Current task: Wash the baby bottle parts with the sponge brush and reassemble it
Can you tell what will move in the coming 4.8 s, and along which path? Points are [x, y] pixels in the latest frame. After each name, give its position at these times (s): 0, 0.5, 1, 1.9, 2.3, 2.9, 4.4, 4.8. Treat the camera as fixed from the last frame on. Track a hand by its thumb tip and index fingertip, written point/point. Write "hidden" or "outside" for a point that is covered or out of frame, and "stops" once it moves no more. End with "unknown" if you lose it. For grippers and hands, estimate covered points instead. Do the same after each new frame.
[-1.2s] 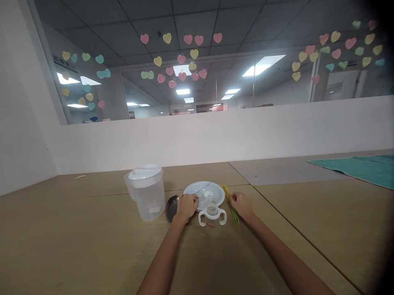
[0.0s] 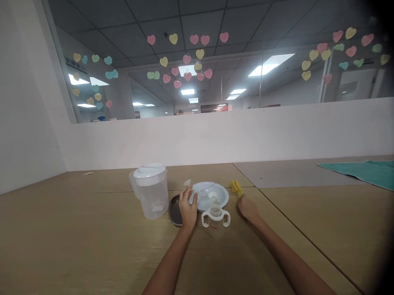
yellow sponge brush with green handle: [239, 193] [220, 183] [220, 189] [219, 194] [221, 193] [218, 195] [212, 196] [211, 198]
bottle straw with white weight: [187, 185] [195, 193] [196, 195] [175, 189] [181, 202] [175, 212] stops
clear bottle cap: [204, 197] [204, 197] [204, 197] [204, 197] [204, 197] [204, 197] [193, 196] [195, 196]
left hand: [195, 194]/[193, 186] [197, 193]/[197, 192] [197, 193]/[200, 193] [175, 190]/[176, 189] [182, 199]/[182, 202] [197, 198]/[197, 198] [198, 197]/[193, 187] [195, 190]/[196, 188]
right hand: [241, 198]/[239, 201] [233, 194]/[227, 184] [233, 198]/[224, 191] [234, 198]/[229, 196] [237, 198]/[232, 195] [235, 200]/[225, 196] [233, 200]/[225, 199] [232, 201]/[225, 200]

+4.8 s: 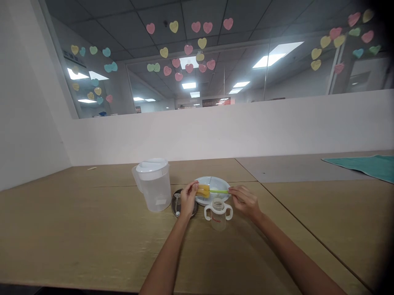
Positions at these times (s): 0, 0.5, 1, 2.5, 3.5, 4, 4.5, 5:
yellow sponge brush with green handle: [214, 192] [214, 188] [218, 182] [232, 173] [220, 187] [216, 185] [221, 180] [216, 184]
clear bottle cap: [197, 190] [196, 188] [183, 191] [185, 194] hidden hidden hidden hidden
left hand: [197, 185]/[198, 182] [201, 187]/[197, 180] [185, 192]/[179, 180] [218, 198]/[222, 196] [190, 184]/[191, 186] [190, 186]/[191, 185] [192, 186]/[191, 185] [197, 188]/[188, 184]
right hand: [235, 195]/[227, 194] [234, 192]/[227, 191] [238, 189]/[231, 188] [244, 184]/[242, 181] [234, 192]/[230, 191] [233, 190]/[231, 190] [235, 188]/[232, 187] [231, 189]/[229, 188]

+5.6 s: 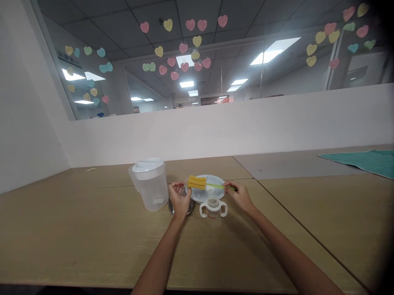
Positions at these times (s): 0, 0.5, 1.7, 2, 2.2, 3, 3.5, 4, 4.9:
yellow sponge brush with green handle: [210, 185] [209, 183] [216, 179] [213, 182] [216, 180] [215, 181] [214, 184] [216, 184] [222, 188]
right hand: [226, 188]/[223, 187] [227, 188]/[222, 186] [232, 185]/[228, 184] [229, 187]/[225, 186] [231, 186]/[227, 184] [231, 187]/[226, 185] [230, 188]/[226, 187] [231, 188]/[228, 187] [234, 189]/[233, 191]

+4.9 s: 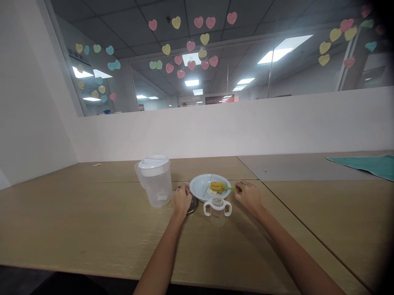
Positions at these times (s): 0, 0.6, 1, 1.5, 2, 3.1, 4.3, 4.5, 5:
white screw collar ring: [212, 191] [202, 194] [199, 189] [198, 187] [184, 188] [186, 204] stops

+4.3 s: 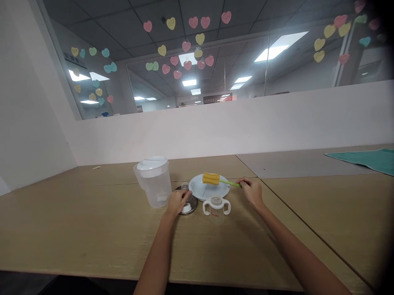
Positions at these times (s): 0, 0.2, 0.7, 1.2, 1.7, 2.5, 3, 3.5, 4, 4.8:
yellow sponge brush with green handle: [223, 181] [223, 182] [223, 183] [229, 178] [224, 183] [212, 187] [218, 187] [223, 180] [222, 177] [214, 186]
thin wire straw brush: [204, 191] [204, 191] [204, 191] [204, 191] [204, 191] [204, 191] [204, 191] [202, 184] [203, 182] [191, 176]
left hand: [191, 191]/[188, 199] [194, 194]/[187, 202] [193, 194]/[185, 204] [190, 192]/[185, 198] [187, 188]/[185, 194] [204, 196]/[206, 195] [204, 194]/[203, 192] [194, 182]/[200, 178] [197, 182]/[199, 184] [181, 185]/[185, 181]
right hand: [242, 182]/[237, 184] [242, 182]/[236, 184] [243, 182]/[237, 184] [242, 183]/[239, 183] [235, 185]/[230, 184] [223, 186]/[219, 186] [229, 185]/[225, 186] [234, 181]/[229, 180] [235, 180]/[231, 179] [228, 184]/[223, 184]

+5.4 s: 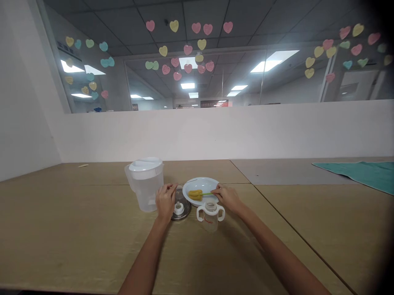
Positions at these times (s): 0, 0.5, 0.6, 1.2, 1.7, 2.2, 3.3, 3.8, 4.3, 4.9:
yellow sponge brush with green handle: [204, 194] [215, 195] [216, 193] [216, 192] [212, 192] [217, 184] [226, 177] [218, 181] [223, 170] [214, 184]
clear baby bottle with white handles: [211, 216] [211, 216] [211, 216] [211, 216] [211, 216] [211, 216] [211, 216] [210, 215] [207, 204] [183, 191]
thin wire straw brush: [187, 183] [187, 182] [187, 182] [186, 183] [188, 184] [200, 193] [200, 191] [199, 191] hidden hidden
left hand: [174, 189]/[177, 184] [174, 189]/[177, 184] [174, 189]/[177, 184] [174, 189]/[177, 185] [176, 190]/[179, 186] [189, 196]/[192, 195] [190, 187]/[194, 188] [211, 207]/[211, 195] [214, 208]/[195, 185] [192, 192]/[187, 181]
right hand: [216, 192]/[212, 193] [231, 186]/[225, 189] [231, 185]/[225, 187] [231, 189]/[225, 189] [225, 193]/[220, 192] [226, 190]/[224, 189] [234, 182]/[229, 182] [229, 181]/[226, 181] [234, 176]/[237, 178] [228, 179]/[229, 177]

